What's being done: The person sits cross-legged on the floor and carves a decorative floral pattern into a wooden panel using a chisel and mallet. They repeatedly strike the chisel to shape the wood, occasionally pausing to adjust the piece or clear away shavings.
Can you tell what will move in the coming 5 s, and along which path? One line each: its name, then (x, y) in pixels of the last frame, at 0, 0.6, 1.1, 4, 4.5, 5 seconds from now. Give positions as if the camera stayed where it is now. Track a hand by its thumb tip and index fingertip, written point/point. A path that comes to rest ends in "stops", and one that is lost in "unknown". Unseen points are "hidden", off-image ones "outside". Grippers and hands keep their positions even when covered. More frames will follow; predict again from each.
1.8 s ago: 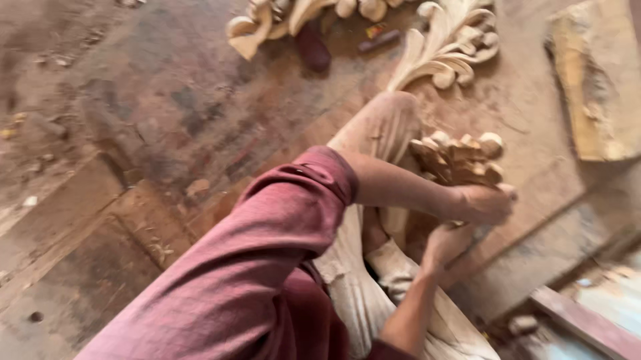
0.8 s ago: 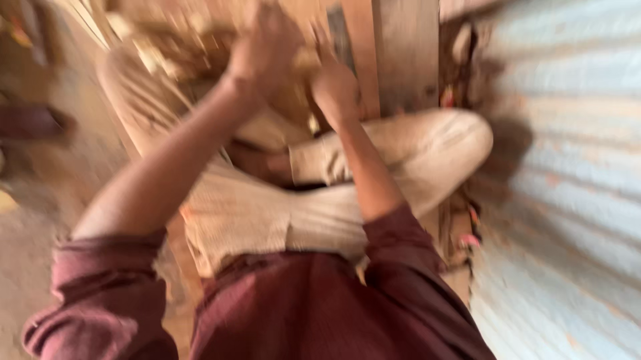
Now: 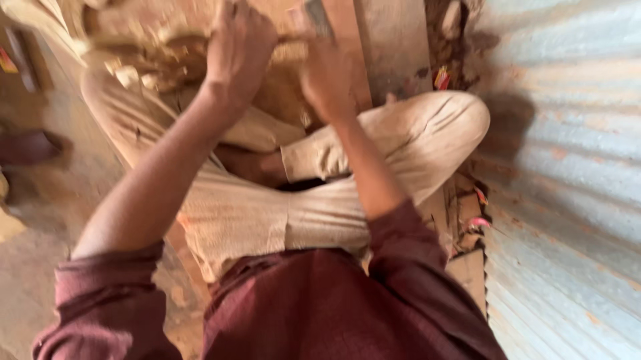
carved floral wooden panel: (195, 52) (195, 51) (192, 52) hidden (209, 122) (176, 81)
flat metal file: (322, 30) (322, 30) (323, 33) (339, 41) stops
right hand: (309, 61)/(294, 22) (311, 62)/(305, 32) (312, 66)/(306, 35) (336, 69)/(328, 28) (337, 50)/(365, 10) (337, 52)/(360, 15)

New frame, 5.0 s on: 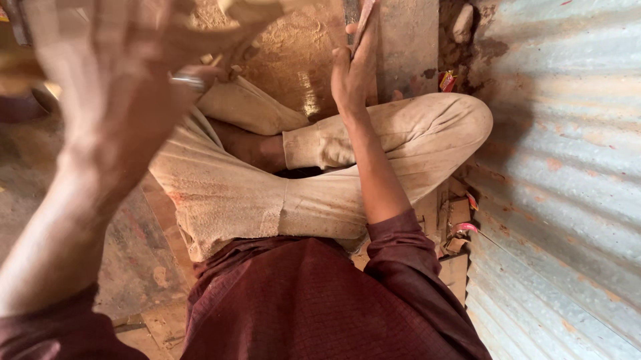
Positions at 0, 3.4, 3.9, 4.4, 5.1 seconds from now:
carved floral wooden panel: (185, 45) hidden hidden (277, 48) (280, 63)
flat metal file: (354, 25) (337, 47) stops
folded reddish sandpaper strip: hidden (266, 74) (270, 48) (312, 89) (312, 104)
right hand: (348, 42)/(377, 6) (258, 52)/(261, 53) (245, 40)/(254, 32) (317, 44)/(307, 54) (312, 64)/(294, 74)

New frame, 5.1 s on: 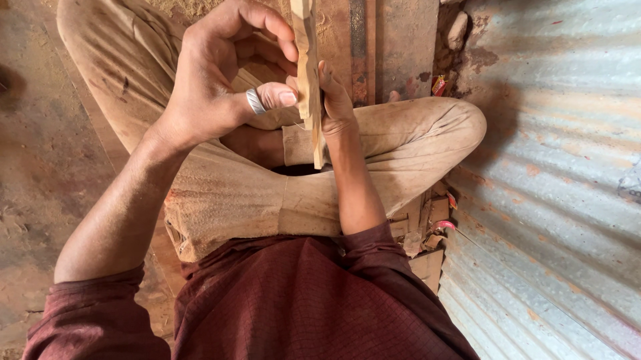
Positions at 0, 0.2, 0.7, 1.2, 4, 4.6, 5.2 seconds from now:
carved floral wooden panel: (306, 60) (305, 62) (275, 66) (277, 65) hidden outside outside
folded reddish sandpaper strip: (322, 102) (322, 102) (303, 127) (294, 127) (299, 25) (300, 19) (291, 18)
left hand: (295, 101)/(287, 43) (290, 100)/(283, 45) (238, 39)/outside (260, 56)/(239, 13) unknown
right hand: (327, 62)/(306, 70) (322, 65)/(303, 65) (303, 64)/(286, 68) (294, 59)/(278, 80) (295, 24)/(294, 7) (301, 14)/outside outside

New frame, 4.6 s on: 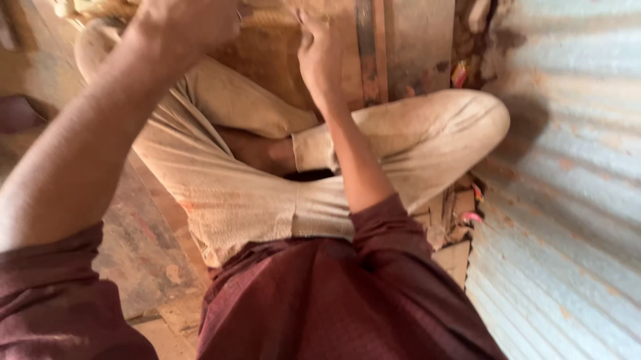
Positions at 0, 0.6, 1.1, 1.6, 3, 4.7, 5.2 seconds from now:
carved floral wooden panel: (240, 15) (177, 22) (181, 24) (178, 24) (185, 26) hidden hidden
folded reddish sandpaper strip: (302, 28) (294, 28) (292, 28) (294, 29) (306, 37) (302, 71) (302, 71)
left hand: outside/(231, 2) (258, 0)/(248, 5) outside outside outside unknown
right hand: (303, 22)/(294, 1) (292, 7)/outside (295, 11)/outside (299, 7)/outside (298, 8)/outside (565, 314)/(563, 264) (604, 355)/(579, 295)

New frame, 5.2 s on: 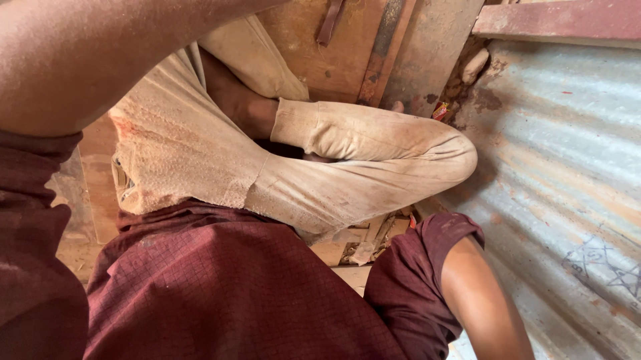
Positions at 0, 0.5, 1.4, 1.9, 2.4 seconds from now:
folded reddish sandpaper strip: (330, 21) (330, 21) (335, 10) (337, 3) outside
right hand: outside/(520, 330) (514, 356)/(499, 291) (319, 1)/(341, 2) outside outside

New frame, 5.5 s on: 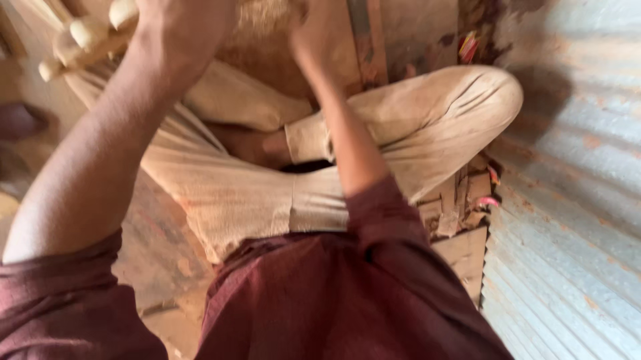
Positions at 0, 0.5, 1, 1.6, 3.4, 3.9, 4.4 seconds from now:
carved floral wooden panel: hidden hidden (167, 1) (168, 1) hidden (159, 18) (158, 15)

